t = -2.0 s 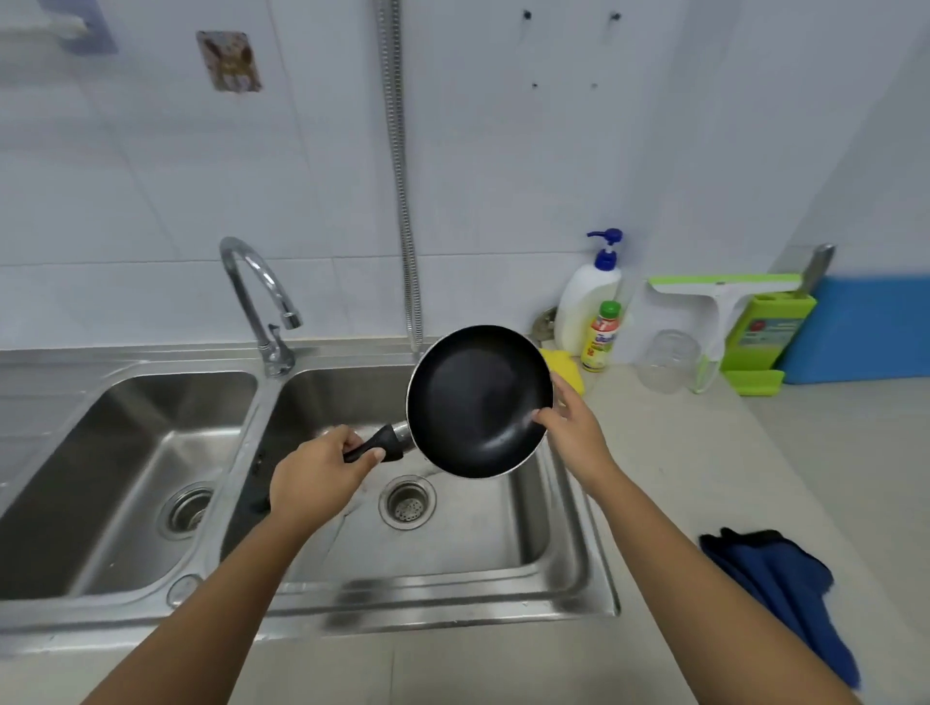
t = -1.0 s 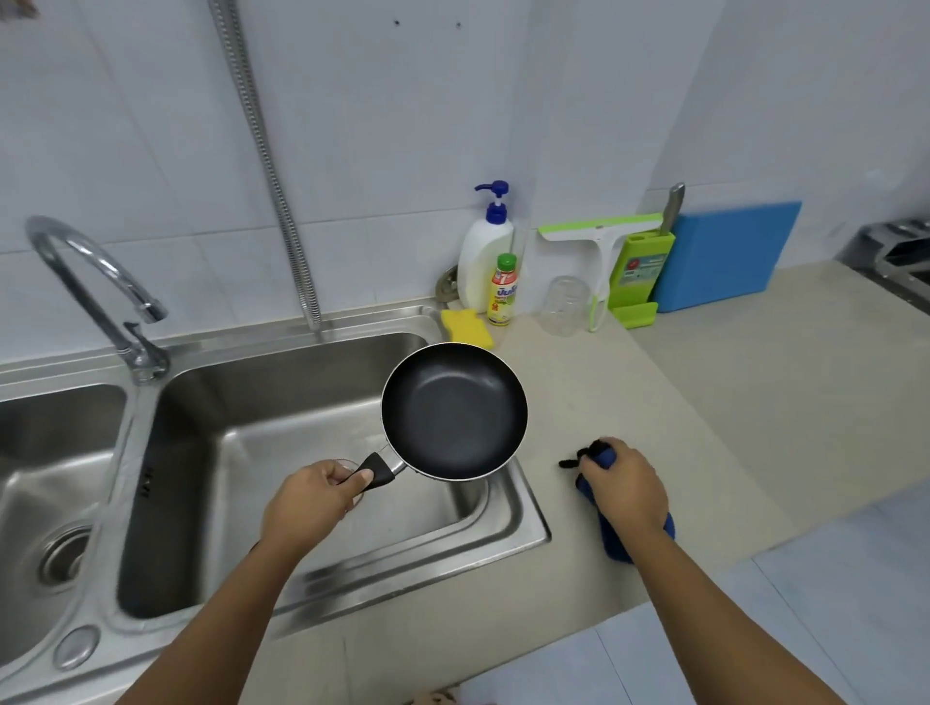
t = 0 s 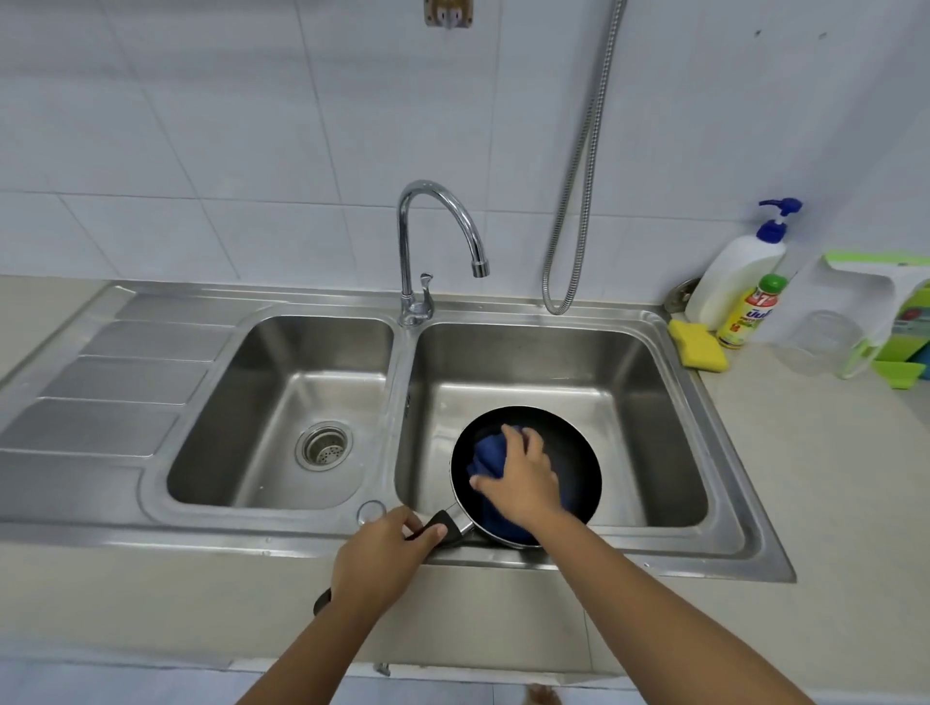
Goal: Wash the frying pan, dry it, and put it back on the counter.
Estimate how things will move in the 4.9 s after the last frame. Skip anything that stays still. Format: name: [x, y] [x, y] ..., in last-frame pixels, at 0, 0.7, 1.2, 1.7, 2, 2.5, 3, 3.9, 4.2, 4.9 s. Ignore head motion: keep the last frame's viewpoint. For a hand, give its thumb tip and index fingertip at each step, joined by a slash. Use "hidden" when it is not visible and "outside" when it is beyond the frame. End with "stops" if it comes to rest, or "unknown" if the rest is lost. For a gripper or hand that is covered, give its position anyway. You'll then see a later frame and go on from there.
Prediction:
black frying pan: [526, 477] [512, 473] [500, 465] [506, 476] [507, 472] [492, 468] [503, 470] [519, 461] [529, 402] [609, 377]
dark blue cloth: [500, 480] [473, 489] [444, 473] [507, 431] [487, 510] [527, 428] [444, 498] [549, 515] [568, 454] [673, 331]
left hand: [441, 522]/[419, 531] [430, 531]/[426, 492] [426, 535]/[420, 497] [423, 535]/[423, 495] [421, 531]/[419, 492] [420, 531]/[415, 494] [423, 536]/[419, 496] [434, 499]/[437, 470] [473, 464]/[483, 460] [569, 455]/[558, 487]
right hand: [472, 479]/[505, 431] [477, 501]/[453, 461] [451, 482]/[451, 445] [519, 458]/[504, 440] [501, 517]/[482, 512] [514, 452]/[515, 438] [445, 493]/[443, 474] [553, 534]/[552, 479] [553, 451]/[603, 403] [636, 302]/[649, 285]

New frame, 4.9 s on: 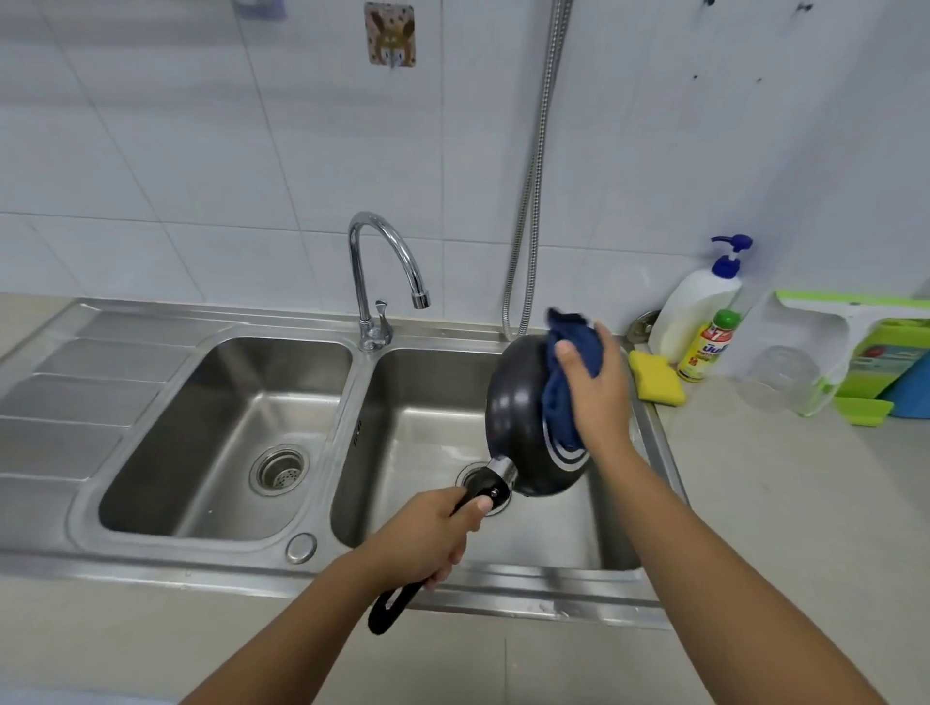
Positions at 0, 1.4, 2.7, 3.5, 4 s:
black frying pan: [535, 416] [548, 378] [543, 421] [565, 393] [600, 369]
dark blue cloth: [570, 378] [605, 405] [539, 400] [586, 336] [593, 449]
left hand: [488, 497]/[478, 529] [516, 444]/[527, 497] [513, 463]/[489, 494] [510, 466]/[482, 484] [555, 456]/[531, 462]
right hand: [565, 340]/[586, 321] [594, 374]/[614, 360] [505, 442]/[482, 417] [569, 305]/[568, 292] [607, 394]/[586, 401]

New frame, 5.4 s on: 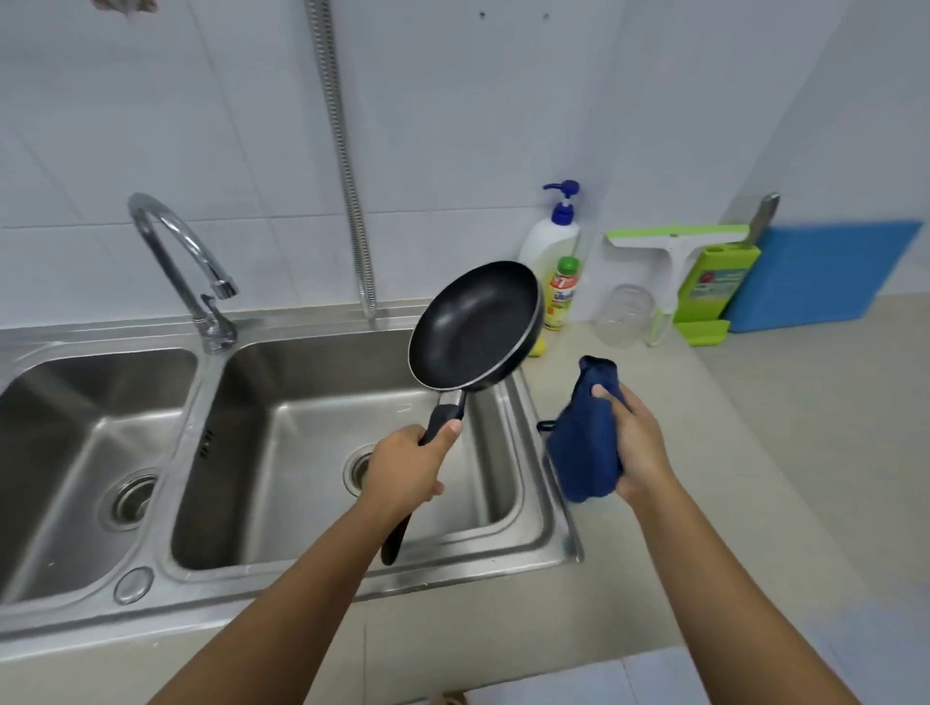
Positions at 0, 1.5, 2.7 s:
black frying pan: [477, 327] [815, 418] [853, 357]
dark blue cloth: [586, 433] [637, 472] [637, 472]
left hand: [455, 419]/[431, 459] [727, 507]/[693, 517] [877, 431]/[868, 451]
right hand: [591, 390]/[582, 381] [838, 508]/[874, 475] [908, 386]/[891, 369]

